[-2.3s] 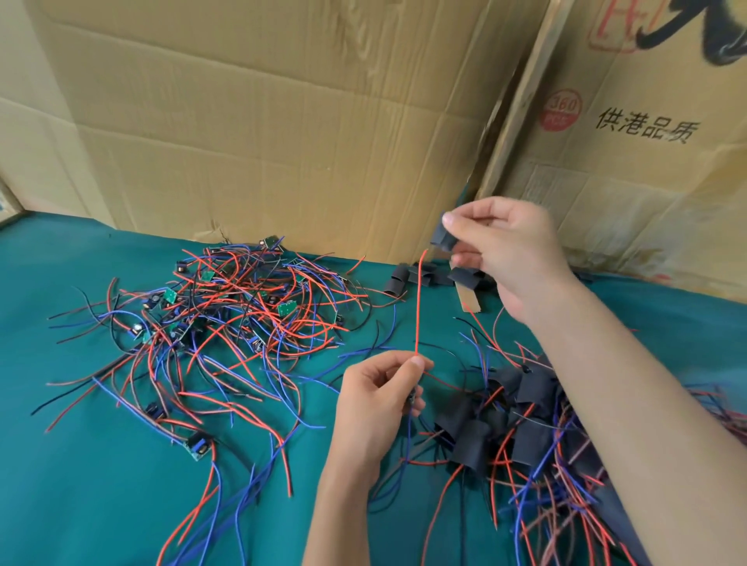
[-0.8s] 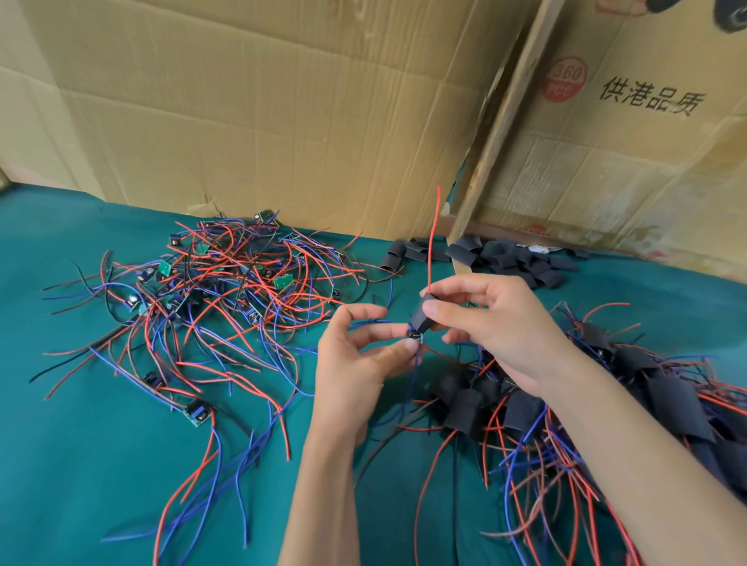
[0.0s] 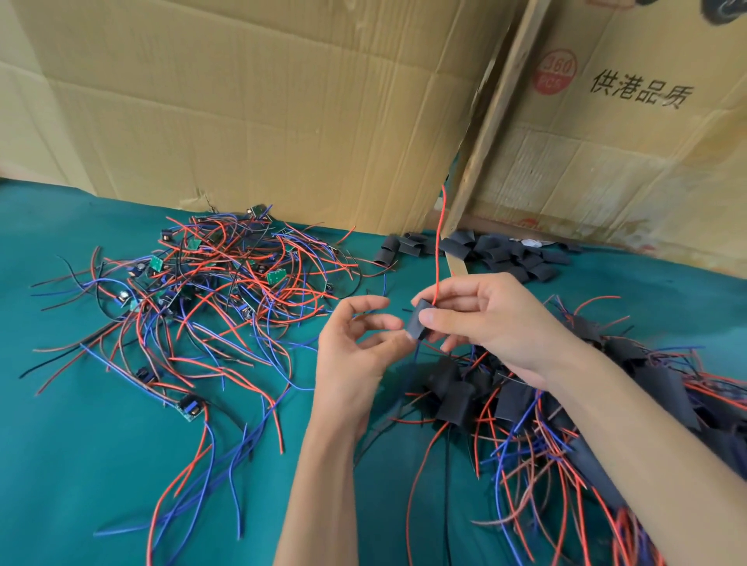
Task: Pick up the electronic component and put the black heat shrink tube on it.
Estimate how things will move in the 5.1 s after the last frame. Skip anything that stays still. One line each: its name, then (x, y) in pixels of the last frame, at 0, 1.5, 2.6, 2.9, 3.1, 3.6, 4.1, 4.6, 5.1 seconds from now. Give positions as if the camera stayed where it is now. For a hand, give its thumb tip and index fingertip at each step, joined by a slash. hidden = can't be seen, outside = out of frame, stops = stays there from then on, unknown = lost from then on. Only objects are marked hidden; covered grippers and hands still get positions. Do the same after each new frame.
small circuit board with wires: hidden (382, 262) (403, 344) (407, 357) (402, 356) (403, 357) (405, 361) (405, 363) (398, 332)
black heat shrink tube: (455, 249) hidden (451, 244) (446, 249) (450, 239) (465, 242) (462, 239) (460, 249) (416, 301)
left hand: (416, 341)/(389, 307) (356, 325)/(364, 318) (396, 328)/(415, 326) (405, 328)/(423, 334) (401, 328)/(420, 326) (402, 331)/(422, 312) (405, 334)/(429, 319) (406, 337)/(431, 325) (409, 317)/(395, 323)
right hand: (425, 318)/(418, 307) (377, 262)/(361, 258) (456, 253)/(453, 242) (450, 253)/(458, 244) (455, 244)/(460, 238) (471, 230)/(480, 230) (469, 229)/(481, 235) (466, 239)/(481, 239) (417, 292)/(438, 275)

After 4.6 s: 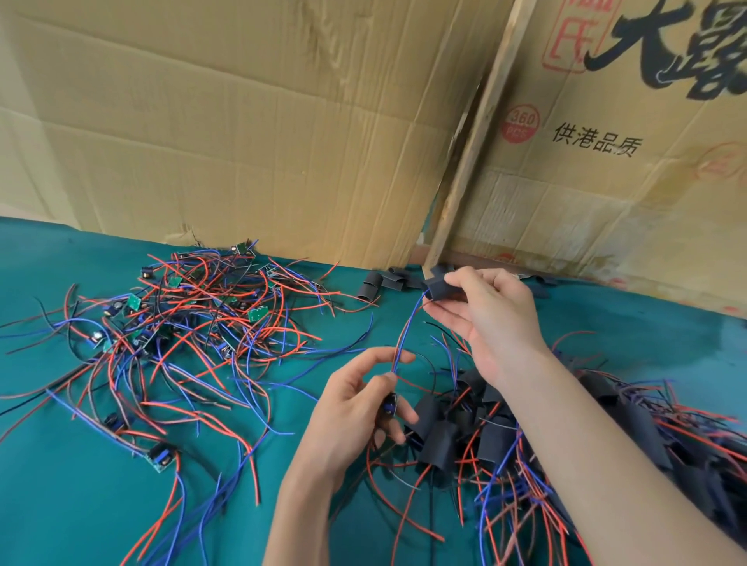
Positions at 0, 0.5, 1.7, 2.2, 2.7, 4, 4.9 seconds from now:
small circuit board with wires: (388, 404) (381, 372) (426, 324) hidden hidden hidden hidden
black heat shrink tube: (441, 287) (399, 339) (433, 319) hidden hidden hidden hidden
small circuit board with wires: hidden hidden hidden hidden hidden (372, 353) (336, 390)
left hand: (389, 376)/(413, 364) (391, 357)/(377, 363) (398, 365)/(386, 359) (349, 365)/(355, 359) (350, 372)/(347, 380) (359, 346)/(373, 333) (335, 364)/(345, 342)
right hand: (446, 278)/(460, 278) (400, 331)/(420, 312) (427, 312)/(425, 309) (489, 348)/(493, 327) (253, 327)/(248, 320) (378, 356)/(344, 340) (357, 296)/(352, 289)

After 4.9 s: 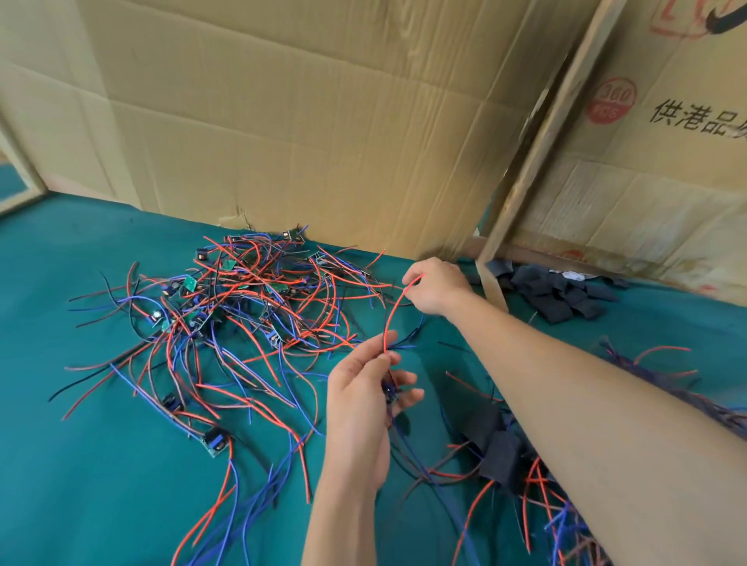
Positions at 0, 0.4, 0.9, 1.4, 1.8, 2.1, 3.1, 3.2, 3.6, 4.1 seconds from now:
small circuit board with wires: (390, 387) (392, 387) (402, 377) (410, 378) (419, 380) (426, 379) (426, 368) (428, 361) (425, 352) (438, 346)
black heat shrink tube: (417, 281) (444, 278) (418, 350) (508, 321) (522, 313) (529, 313) (484, 339) (493, 334) (452, 350) (451, 348)
left hand: (389, 360)/(401, 338) (385, 347)/(405, 339) (399, 361)/(421, 347) (410, 358)/(427, 352) (425, 366)/(444, 359) (431, 371)/(451, 363) (442, 378)/(435, 352) (424, 376)/(425, 357) (421, 362)/(426, 349) (436, 359)/(443, 341)
right hand: (407, 288)/(402, 280) (442, 284)/(444, 265) (410, 364)/(408, 340) (490, 320)/(509, 311) (510, 300)/(542, 316) (527, 304)/(549, 318) (477, 335)/(489, 326) (487, 331)/(498, 323) (449, 343)/(455, 337) (455, 328)/(449, 343)

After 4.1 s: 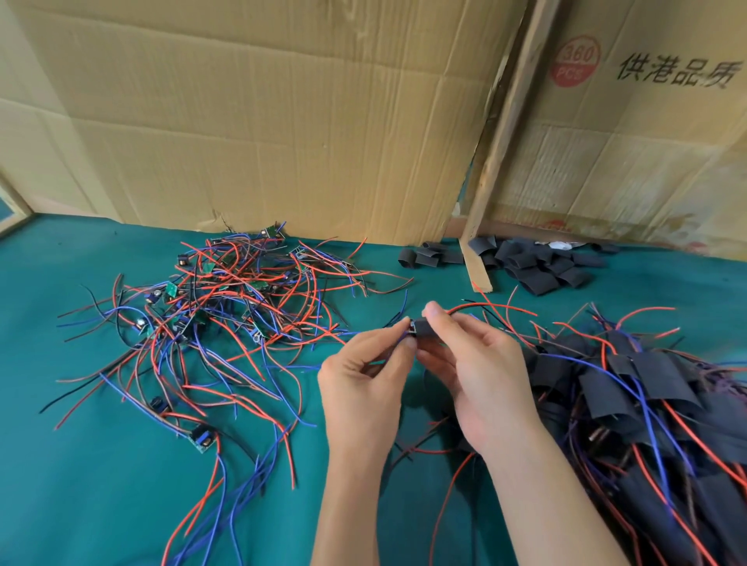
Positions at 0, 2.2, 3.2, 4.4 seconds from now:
small circuit board with wires: hidden (301, 265) (398, 358) (397, 363)
black heat shrink tube: (407, 257) hidden (408, 259) (428, 325)
left hand: (411, 341)/(414, 322) (410, 363)/(419, 360) (391, 341)/(410, 345) (393, 346)/(411, 317)
right hand: (428, 308)/(422, 323) (311, 275)/(306, 280) (418, 270)/(389, 252) (423, 330)/(434, 318)

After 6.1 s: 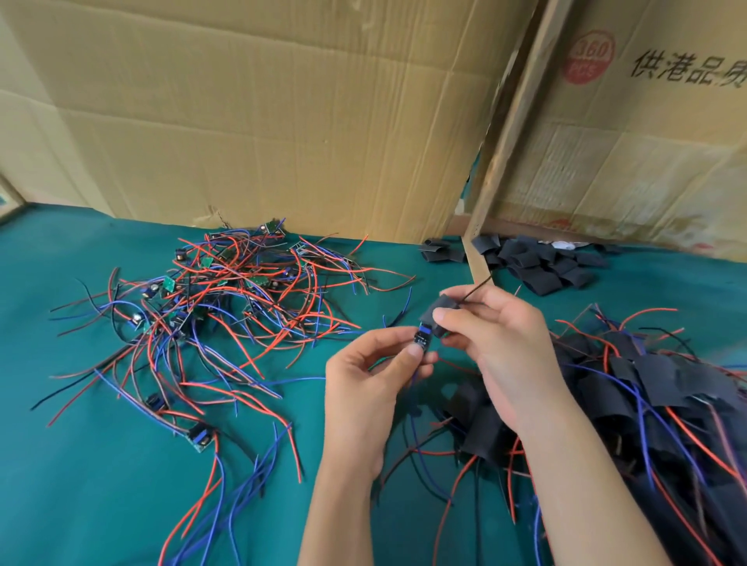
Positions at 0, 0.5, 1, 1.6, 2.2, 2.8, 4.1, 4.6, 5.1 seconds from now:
small circuit board with wires: (423, 337) (419, 351) (408, 355) (409, 350) (405, 352) (402, 349) hidden hidden hidden
black heat shrink tube: (440, 315) (429, 327) (426, 336) (431, 329) (426, 335) (416, 342) hidden hidden hidden
small circuit board with wires: (200, 436) (200, 436) (200, 436) (200, 436) (200, 436) (200, 436) (192, 432) (185, 415) (275, 413)
left hand: (417, 348)/(420, 339) (417, 363)/(416, 353) (405, 362)/(404, 355) (401, 359)/(408, 352) (397, 361)/(403, 358) (401, 365)/(397, 364) (211, 434)/(196, 432) (202, 423)/(187, 412) (300, 441)/(256, 389)
right hand: (438, 316)/(442, 298) (425, 338)/(423, 296) (420, 355)/(418, 309) (432, 339)/(427, 298) (418, 343)/(424, 310) (411, 345)/(405, 323) (403, 361)/(404, 345) (465, 291)/(467, 291) (426, 267)/(425, 243)

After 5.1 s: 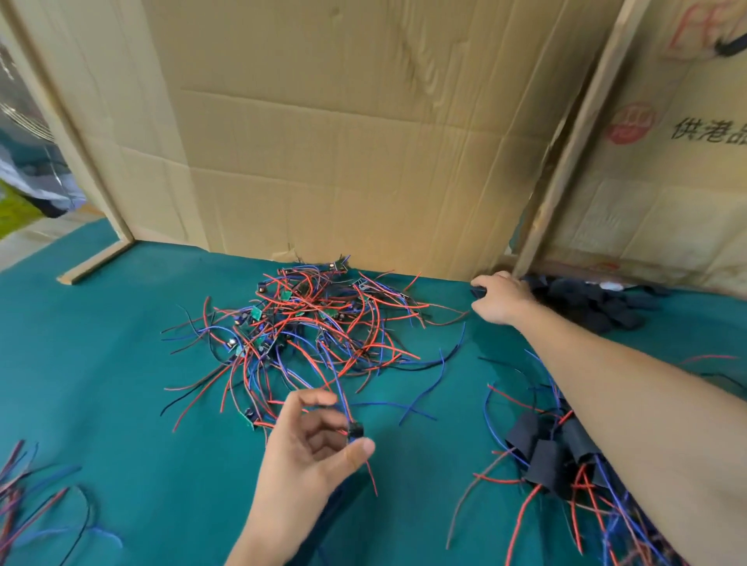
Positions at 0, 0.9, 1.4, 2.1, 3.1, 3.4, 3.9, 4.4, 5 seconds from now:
small circuit board with wires: (355, 432) (360, 444) (339, 436) (398, 421) (402, 458) (401, 462) (405, 392) (411, 371) (417, 366)
black heat shrink tube: (479, 291) (489, 295) (347, 404) (444, 351) (470, 330) (464, 343) (425, 374) (427, 364) (442, 354)
left hand: (379, 459)/(338, 409) (379, 460)/(374, 418) (353, 420)/(358, 431) (390, 399)/(396, 410) (401, 433)/(420, 431) (409, 433)/(419, 435) (390, 402)/(401, 359) (399, 376)/(395, 369) (405, 376)/(399, 361)
right hand: (477, 303)/(474, 281) (498, 301)/(487, 295) (337, 422)/(332, 394) (442, 340)/(440, 325) (477, 323)/(470, 318) (471, 331)/(464, 321) (423, 367)/(432, 326) (439, 369)/(448, 313) (432, 363)/(430, 338)

